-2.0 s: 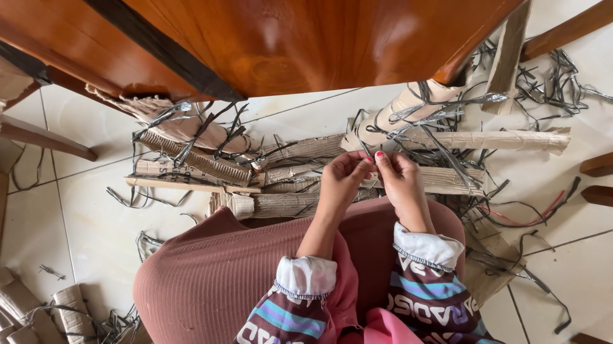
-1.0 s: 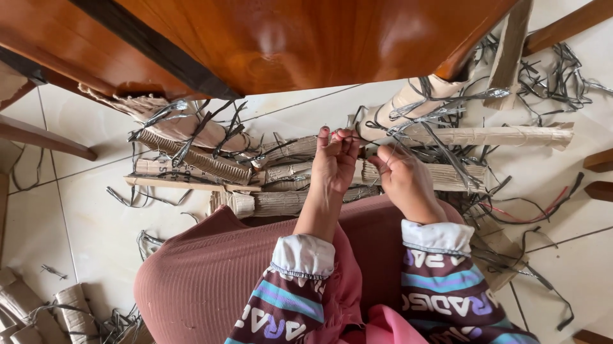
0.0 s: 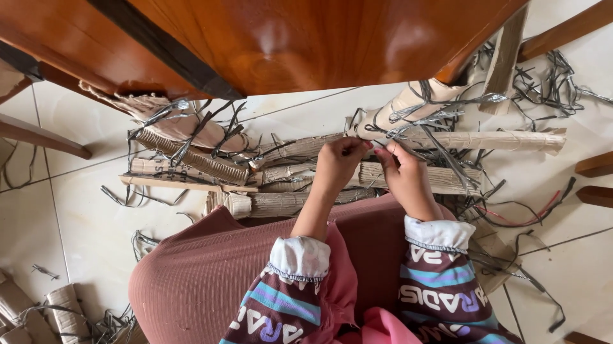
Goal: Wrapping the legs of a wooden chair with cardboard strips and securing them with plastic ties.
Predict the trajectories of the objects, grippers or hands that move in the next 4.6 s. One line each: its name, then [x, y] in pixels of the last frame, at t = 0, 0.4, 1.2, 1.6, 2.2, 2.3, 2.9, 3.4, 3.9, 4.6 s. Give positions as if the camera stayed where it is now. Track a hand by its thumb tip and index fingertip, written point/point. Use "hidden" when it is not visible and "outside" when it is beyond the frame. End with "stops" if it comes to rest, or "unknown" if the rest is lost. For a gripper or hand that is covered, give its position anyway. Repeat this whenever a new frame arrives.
gray plastic tie: [375, 143] [379, 145] [370, 142] [371, 142] [369, 140] [371, 141] [383, 133] [383, 135] [378, 133] [360, 138]
left hand: [364, 145]/[366, 145] [375, 145]/[371, 143] [368, 147]/[368, 143] [363, 149]/[365, 141] [368, 146]/[368, 142] [366, 148]/[365, 144] [361, 149]/[367, 143] [355, 145]/[357, 139] [341, 149]/[341, 141] [310, 233]/[305, 238]
right hand: [376, 152]/[381, 157] [385, 158]/[379, 170] [368, 149]/[366, 152] [364, 148]/[367, 146] [369, 146]/[371, 143] [371, 146]/[376, 142] [372, 146]/[377, 140] [375, 146]/[385, 141] [374, 169]/[376, 164] [333, 185]/[330, 183]

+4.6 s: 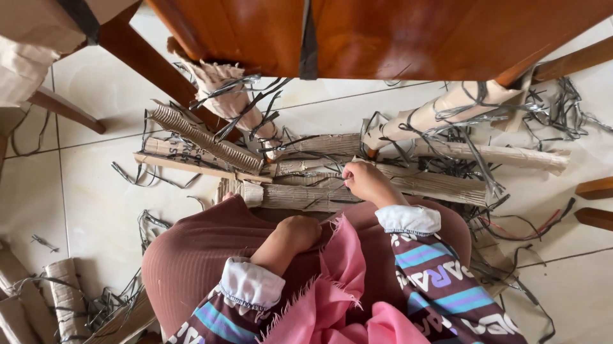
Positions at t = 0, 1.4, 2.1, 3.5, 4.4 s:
gray plastic tie: [335, 169] [329, 170] [330, 162] [400, 152] [378, 132]
left hand: [320, 228]/[312, 233] [325, 225]/[313, 235] [321, 206]/[313, 209] [326, 184]/[320, 163] [377, 141]/[376, 135]
right hand: [348, 182]/[346, 180] [340, 180]/[340, 179] [336, 168]/[337, 169] [402, 173]/[404, 176] [393, 146]/[393, 153]

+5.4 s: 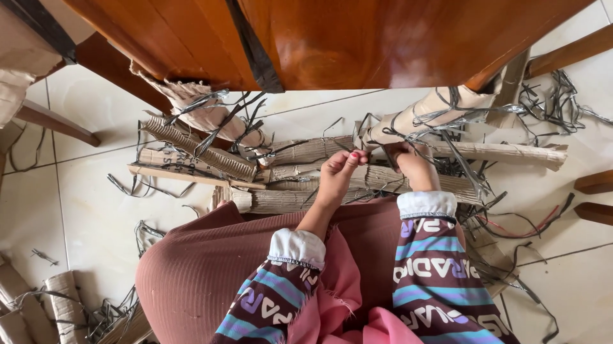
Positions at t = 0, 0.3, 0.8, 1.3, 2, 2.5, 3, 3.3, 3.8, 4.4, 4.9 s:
left hand: [358, 151]/[364, 152] [368, 161]/[368, 156] [368, 164]/[366, 159] [369, 180]/[370, 177] [372, 155]/[369, 152] [363, 153]/[362, 147] [364, 155]/[360, 155] [346, 138]/[351, 143] [332, 134]/[337, 140] [373, 150]/[368, 147] [368, 145]/[368, 145]
right hand: [395, 156]/[393, 155] [385, 163]/[384, 158] [359, 185]/[367, 179] [357, 172]/[369, 168] [371, 172]/[372, 167] [368, 155]/[375, 152] [367, 165]/[371, 157] [372, 167]/[371, 169] [392, 154]/[382, 154] [372, 176]/[366, 179] [375, 167]/[371, 155]

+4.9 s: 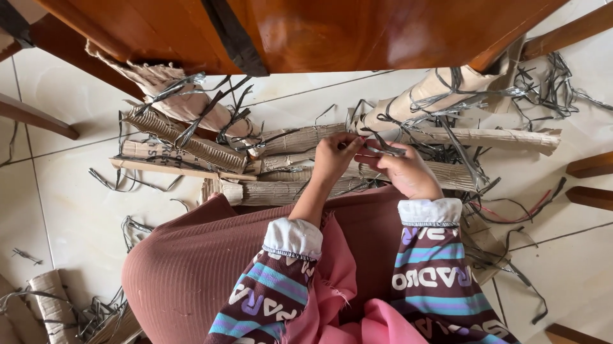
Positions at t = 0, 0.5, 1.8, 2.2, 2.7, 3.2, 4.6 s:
gray plastic tie: [376, 140] [377, 142] [371, 136] [364, 141] [360, 143] [367, 136] [373, 137]
right hand: [368, 164]/[364, 151] [376, 179]/[374, 173] [373, 139]/[374, 143] [358, 152]/[361, 151] [353, 153]/[358, 151] [359, 144]/[362, 139] [365, 148]/[372, 135]

